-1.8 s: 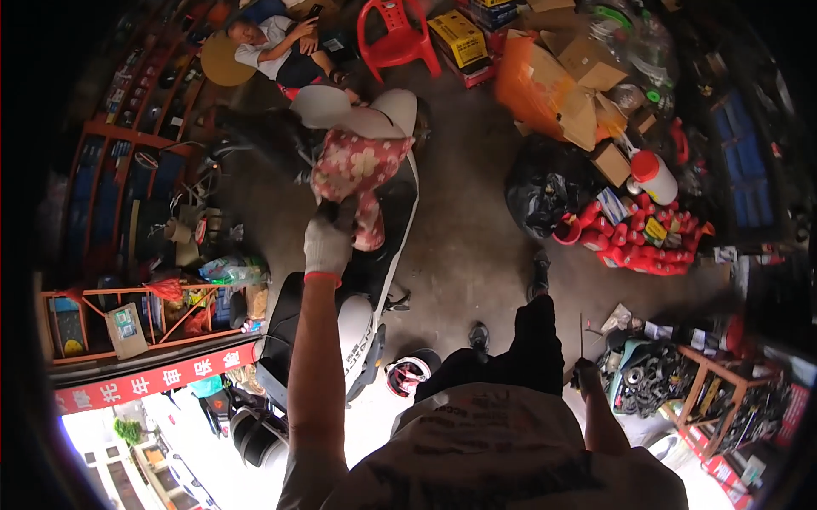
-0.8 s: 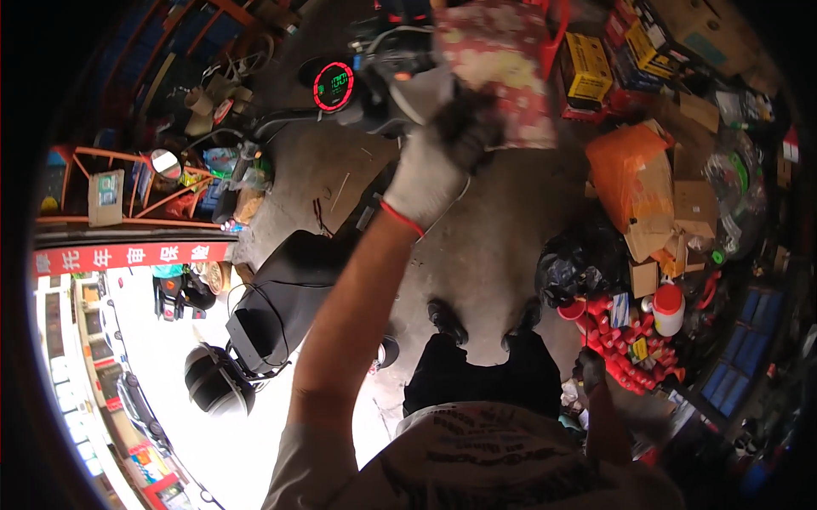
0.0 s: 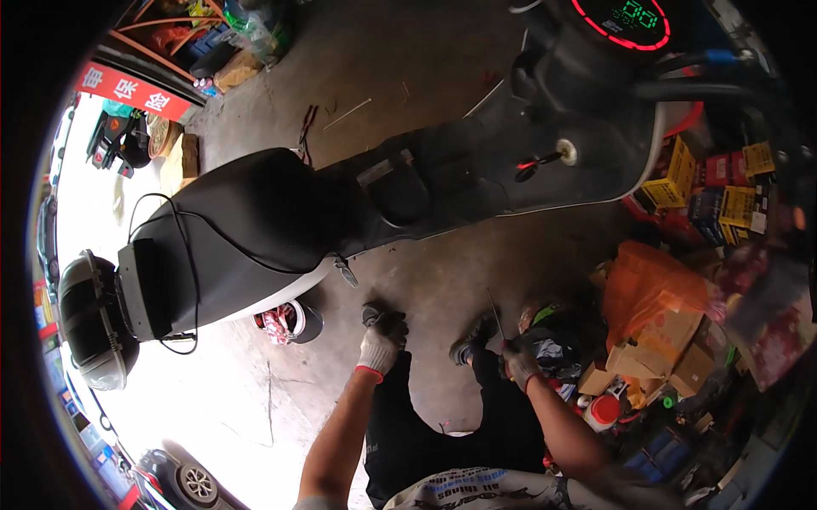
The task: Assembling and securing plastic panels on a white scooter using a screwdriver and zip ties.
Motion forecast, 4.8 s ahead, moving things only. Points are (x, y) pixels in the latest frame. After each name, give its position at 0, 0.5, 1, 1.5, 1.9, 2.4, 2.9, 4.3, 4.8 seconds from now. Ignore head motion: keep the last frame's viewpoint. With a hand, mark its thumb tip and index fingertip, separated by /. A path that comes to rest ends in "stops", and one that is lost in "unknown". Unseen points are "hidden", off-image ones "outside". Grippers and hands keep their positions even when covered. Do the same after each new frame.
red-handled screwdriver: (502, 337) (494, 294) (476, 259) (478, 265) (480, 269) (448, 272) (431, 288) (452, 266) (432, 251)
small metal screw: hidden hidden hidden hidden hidden (392, 255) (397, 257) (504, 236) (478, 196)
left hand: (398, 327)/(403, 320) (412, 235)/(414, 227) (410, 280)/(415, 275) (379, 246)/(380, 238) (385, 241)/(383, 238) (389, 254)/(392, 255) (391, 253)/(398, 252) (434, 281)/(433, 260) (423, 281)/(424, 272)
right hand: (501, 341)/(501, 347) (486, 276)/(490, 277) (471, 269)/(477, 263) (476, 273)/(481, 265) (478, 277)/(483, 268) (456, 291)/(459, 277) (442, 300)/(442, 291) (435, 280)/(437, 272) (491, 231)/(497, 220)

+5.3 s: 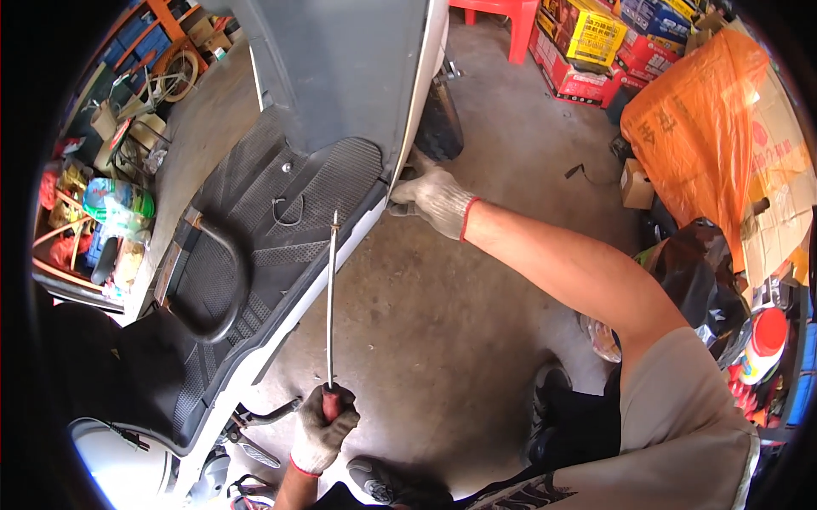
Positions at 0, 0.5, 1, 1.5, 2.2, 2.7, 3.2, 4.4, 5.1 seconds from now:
red-handled screwdriver: (329, 351) (311, 352) (293, 334) (292, 331) (287, 331) (289, 331) (306, 330) (313, 307) (284, 126)
small metal screw: (336, 215) (300, 216) (292, 181) (277, 168) (269, 171) (268, 172) (296, 177) (310, 142) outside
left hand: (356, 413)/(346, 397) (347, 412)/(339, 397) (329, 400)/(321, 384) (336, 391)/(326, 378) (331, 394)/(325, 380) (334, 394)/(325, 380) (344, 395)/(335, 379) (340, 386)/(333, 367) (304, 240)/(298, 235)
right hand: (392, 195)/(388, 153) (392, 194)/(386, 165) (393, 199)/(392, 166) (388, 200)/(390, 163) (384, 207)/(395, 161) (379, 207)/(396, 167) (381, 159)/(414, 115) outside outside

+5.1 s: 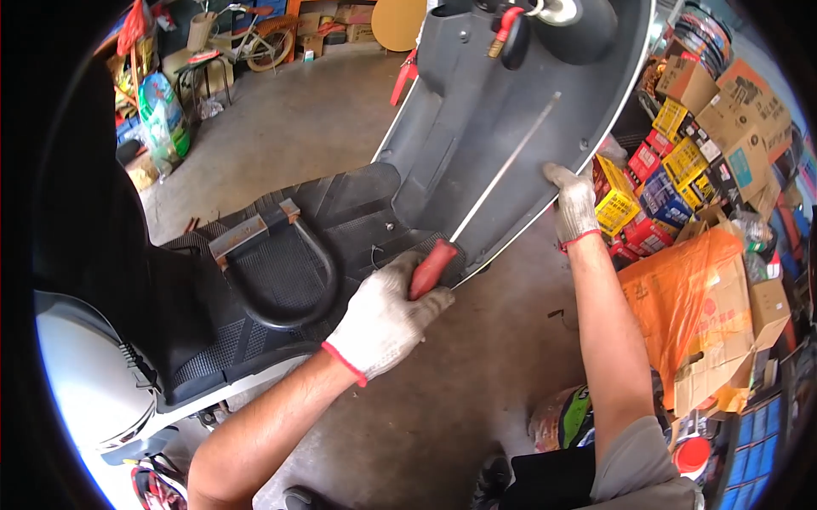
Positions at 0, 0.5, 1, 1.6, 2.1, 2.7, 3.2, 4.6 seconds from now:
red-handled screwdriver: (467, 222) (467, 235) (483, 215) (488, 211) (490, 210) (482, 169) (490, 176) (484, 171)
small metal screw: (557, 96) (565, 148) (574, 145) (578, 145) (579, 144) (583, 148) (585, 151) (593, 141)
left hand: (449, 297)/(430, 289) (428, 295)/(424, 263) (444, 276)/(433, 240) (446, 268)/(437, 240) (443, 266)/(432, 239) (406, 192)/(397, 178) (412, 183)/(400, 145) (392, 176)/(386, 169)

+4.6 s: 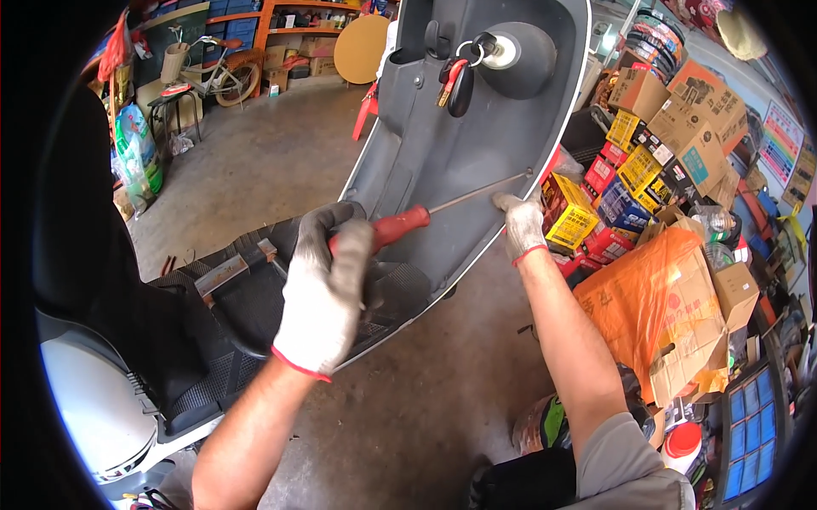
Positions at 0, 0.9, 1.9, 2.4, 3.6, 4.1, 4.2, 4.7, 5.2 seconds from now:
red-handled screwdriver: (437, 209) (442, 225) (454, 224) (439, 218) (435, 242) (346, 273) (342, 274) (335, 278) (400, 260)
left hand: (361, 220)/(354, 212) (388, 251)/(371, 223) (391, 270)/(379, 226) (383, 252)/(376, 231) (410, 265)/(408, 250) (314, 243)/(330, 269) (309, 257)/(323, 260) (316, 288)/(322, 267) (323, 264)/(339, 262)
right hand: (498, 197)/(527, 176) (499, 196)/(526, 176) (498, 195)/(520, 173) (497, 195)/(524, 171) (489, 212)/(492, 203) (359, 430)/(355, 419) (320, 438)/(316, 427) (301, 439)/(295, 433) (447, 290)/(433, 282)

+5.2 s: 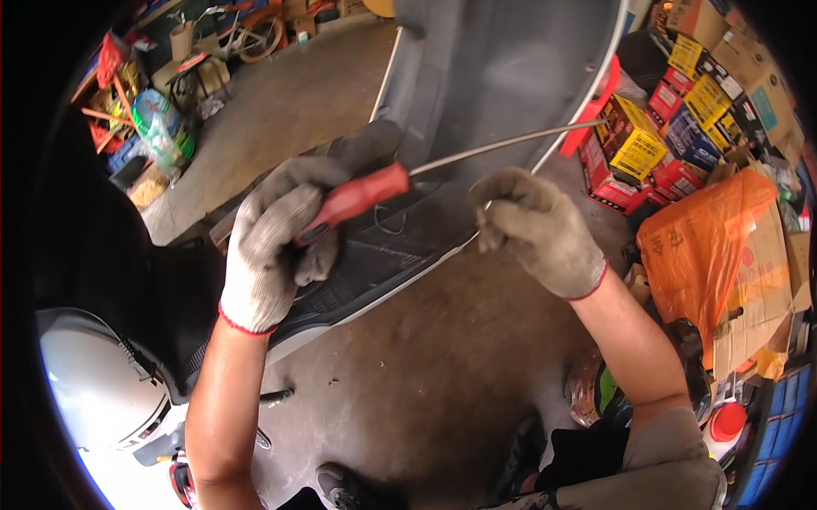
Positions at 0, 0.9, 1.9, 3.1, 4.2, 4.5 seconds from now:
red-handled screwdriver: (419, 170) (425, 186) (381, 84) hidden hidden hidden
small metal screw: (488, 205) (594, 154) outside hidden hidden hidden
left hand: (308, 184)/(340, 181) (313, 199)/(332, 195) (248, 159)/(285, 146) unknown
right hand: (492, 210)/(474, 200) (606, 152)/(579, 145) outside unknown

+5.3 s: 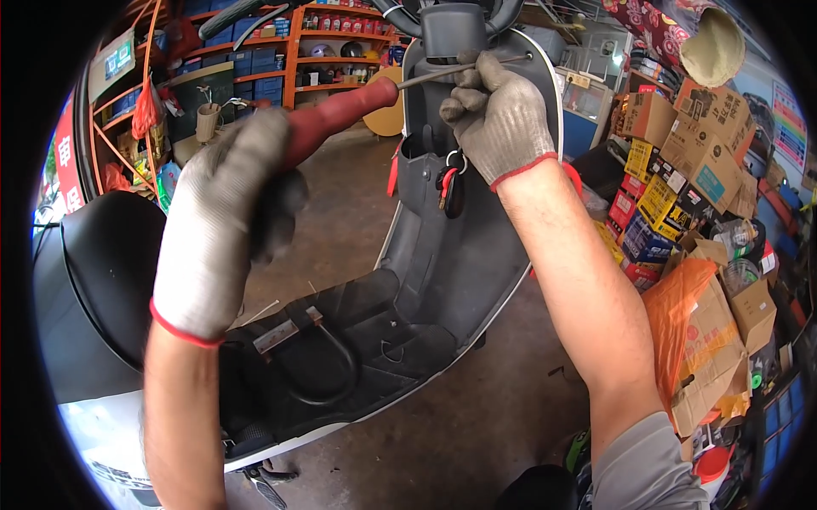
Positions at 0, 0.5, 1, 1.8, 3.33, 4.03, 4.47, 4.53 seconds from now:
red-handled screwdriver: (398, 85) (403, 85) (405, 79) (400, 85) hidden (345, 460) (371, 473) (376, 474)
left hand: (290, 119)/(301, 124) (290, 159)/(274, 106) (294, 108)/(299, 107) (285, 105)/(307, 130) (203, 308)/(225, 269) (291, 460)/(300, 458) (313, 470)/(326, 474) (319, 472)/(332, 474)
right hand: (487, 53)/(471, 62) (494, 51)/(478, 61) (509, 93)/(501, 95) (538, 119)/(561, 100) (515, 326)/(509, 301) (326, 468)/(321, 457) (385, 482)/(381, 474) (409, 475)/(406, 468)

